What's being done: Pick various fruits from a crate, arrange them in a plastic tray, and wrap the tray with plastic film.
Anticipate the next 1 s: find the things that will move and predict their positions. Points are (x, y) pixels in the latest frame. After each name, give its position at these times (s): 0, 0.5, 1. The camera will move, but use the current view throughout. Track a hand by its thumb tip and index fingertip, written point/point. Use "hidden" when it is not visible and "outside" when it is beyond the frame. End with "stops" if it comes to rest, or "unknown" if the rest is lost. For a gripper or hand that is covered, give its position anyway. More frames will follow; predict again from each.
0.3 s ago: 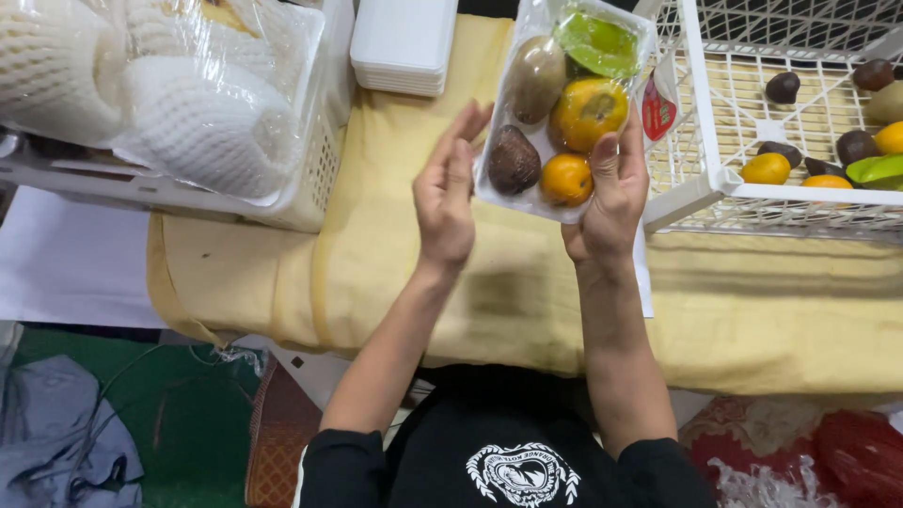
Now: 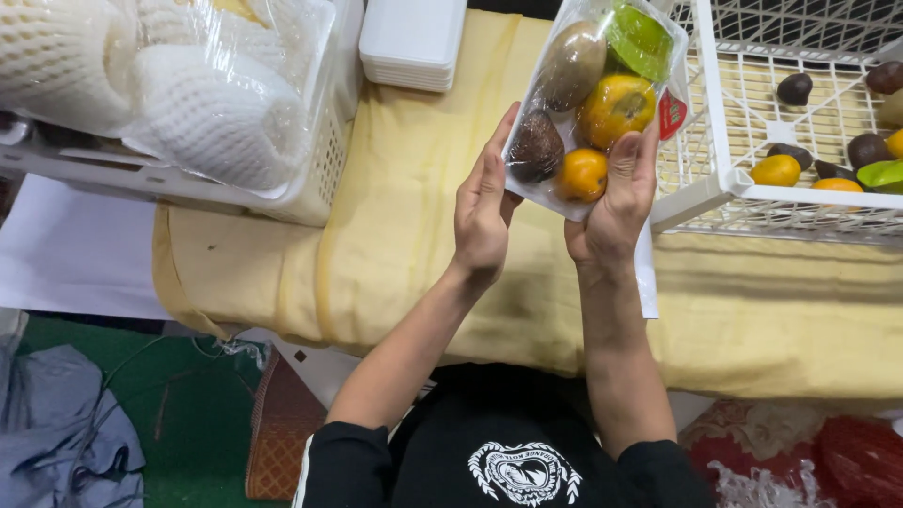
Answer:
film-wrapped white tray of mixed fruit: (593, 102) (577, 98) (527, 69)
left hand: (493, 153)/(517, 108) (479, 129)/(534, 111) (456, 155)/(403, 81)
right hand: (637, 133)/(652, 86) (630, 128)/(642, 82) (554, 117)/(596, 55)

